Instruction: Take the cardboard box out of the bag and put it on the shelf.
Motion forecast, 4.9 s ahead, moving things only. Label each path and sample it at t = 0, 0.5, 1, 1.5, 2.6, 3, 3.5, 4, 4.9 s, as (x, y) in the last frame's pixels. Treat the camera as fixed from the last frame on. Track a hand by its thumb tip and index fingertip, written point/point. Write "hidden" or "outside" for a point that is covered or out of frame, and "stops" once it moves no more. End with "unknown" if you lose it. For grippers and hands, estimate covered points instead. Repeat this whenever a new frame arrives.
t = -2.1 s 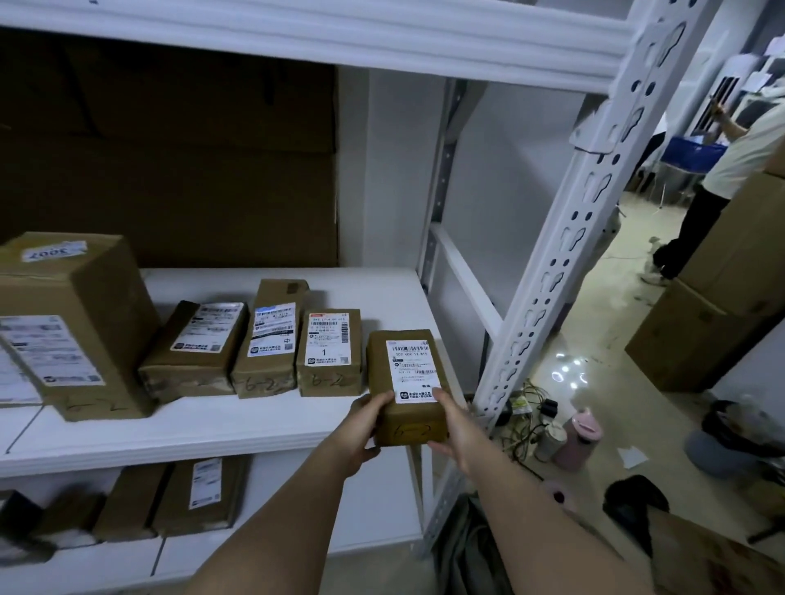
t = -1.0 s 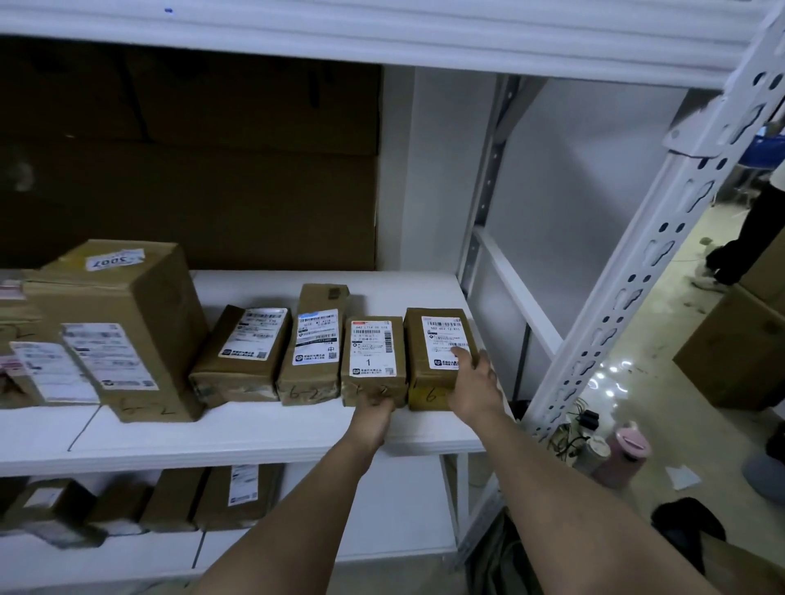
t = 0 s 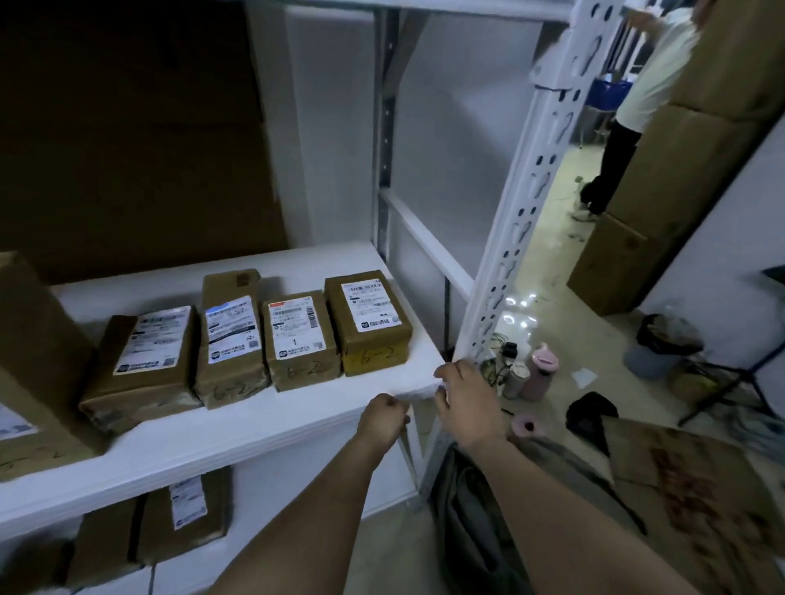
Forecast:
small cardboard box with red and white tape: hidden hidden hidden hidden (590, 516) (581, 512) (560, 498) (553, 504) (543, 510)
large grey-green woven bag: (515, 515) (515, 515) (515, 515) (538, 533) (546, 520) (546, 517) (543, 525) stops
left hand: (401, 400)/(405, 407) (533, 448)/(538, 459) (576, 503)/(573, 485) (544, 519)/(554, 514) (559, 485)/(580, 477) (554, 491)/(562, 487) (542, 483)/(546, 477) (541, 496)/(542, 502) (540, 497)/(536, 508)
right hand: (438, 382)/(436, 366) (570, 487)/(575, 489) (603, 544)/(606, 542) (570, 542)/(570, 539) (609, 515)/(609, 507) (583, 521)/(593, 493) (560, 518)/(578, 496) (565, 508)/(552, 505) (561, 509)/(545, 514)

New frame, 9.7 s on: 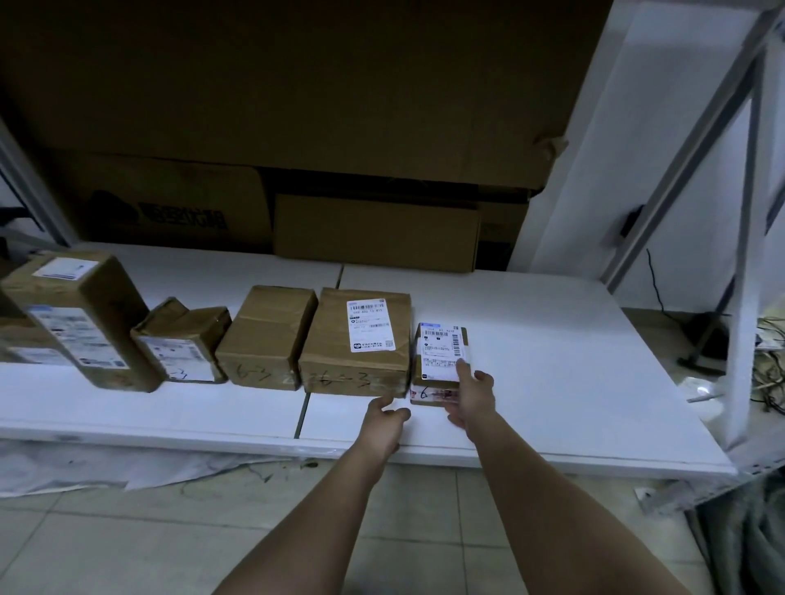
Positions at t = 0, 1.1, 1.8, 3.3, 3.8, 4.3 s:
large grey-green woven bag: (742, 540) (742, 540) (742, 540) (742, 540) outside outside
right hand: (461, 362)/(470, 372) outside unknown

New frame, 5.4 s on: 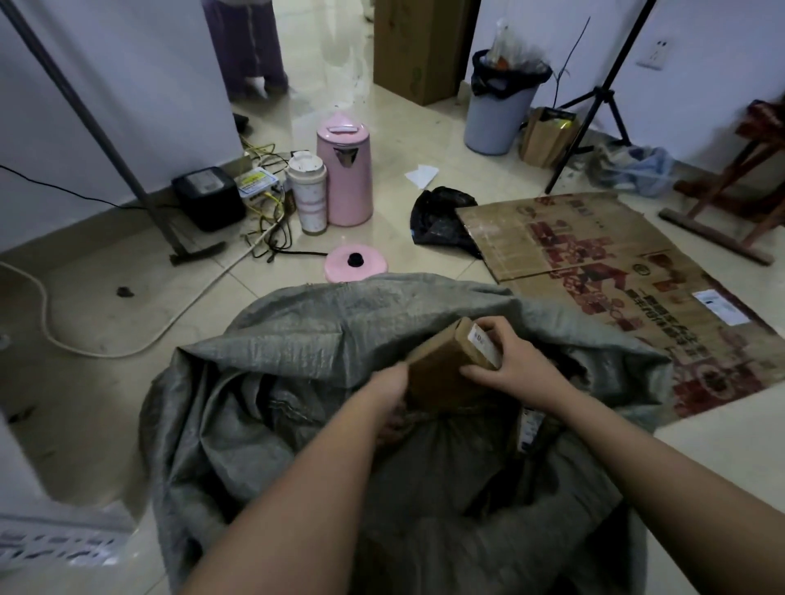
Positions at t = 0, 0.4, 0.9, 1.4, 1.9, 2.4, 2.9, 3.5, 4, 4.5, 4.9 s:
small oblong cardboard box with a large white label: (451, 363) (379, 357) (363, 342) (372, 333) (395, 326) (348, 354) (200, 336) outside hidden hidden hidden
left hand: (409, 363)/(406, 391) (335, 327)/(372, 357) (350, 351)/(339, 337) (358, 372)/(336, 323) (399, 380)/(375, 331) (320, 319)/(331, 319) (137, 340)/(148, 335) outside unknown
right hand: (457, 366)/(469, 321) (390, 393)/(390, 333) (405, 356)/(420, 325) (428, 324)/(403, 324) (440, 324)/(391, 318) (364, 335)/(341, 308) (216, 323)/(227, 318) outside/(38, 419) unknown

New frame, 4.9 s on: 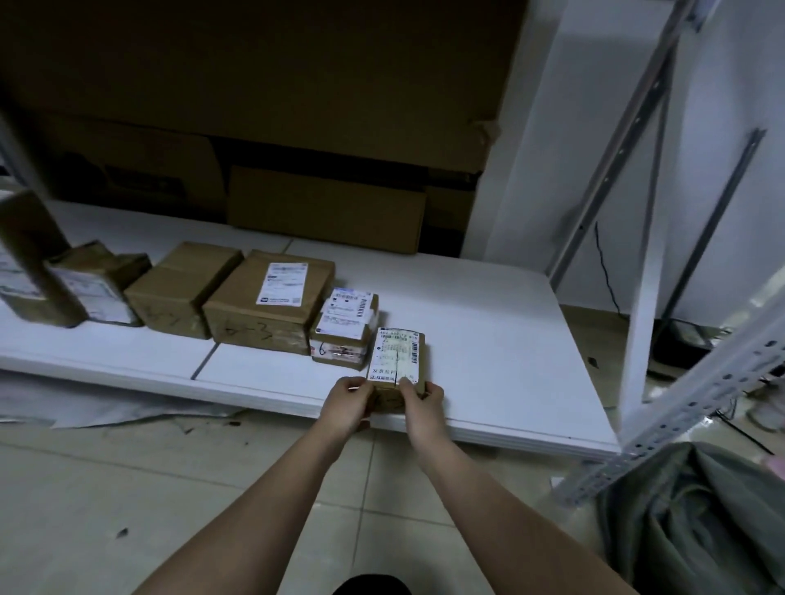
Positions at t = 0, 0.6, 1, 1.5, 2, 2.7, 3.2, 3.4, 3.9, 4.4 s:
small oblong cardboard box with a large white label: (397, 367) (398, 350) (398, 339) stops
left hand: (371, 381)/(370, 382) (375, 385)/(359, 371) (369, 392)/(358, 376) (443, 395)/(448, 399) outside outside outside outside outside outside
right hand: (403, 378)/(419, 381) (402, 383)/(414, 387) (412, 390)/(404, 378) (481, 390)/(474, 392) outside outside outside outside outside outside

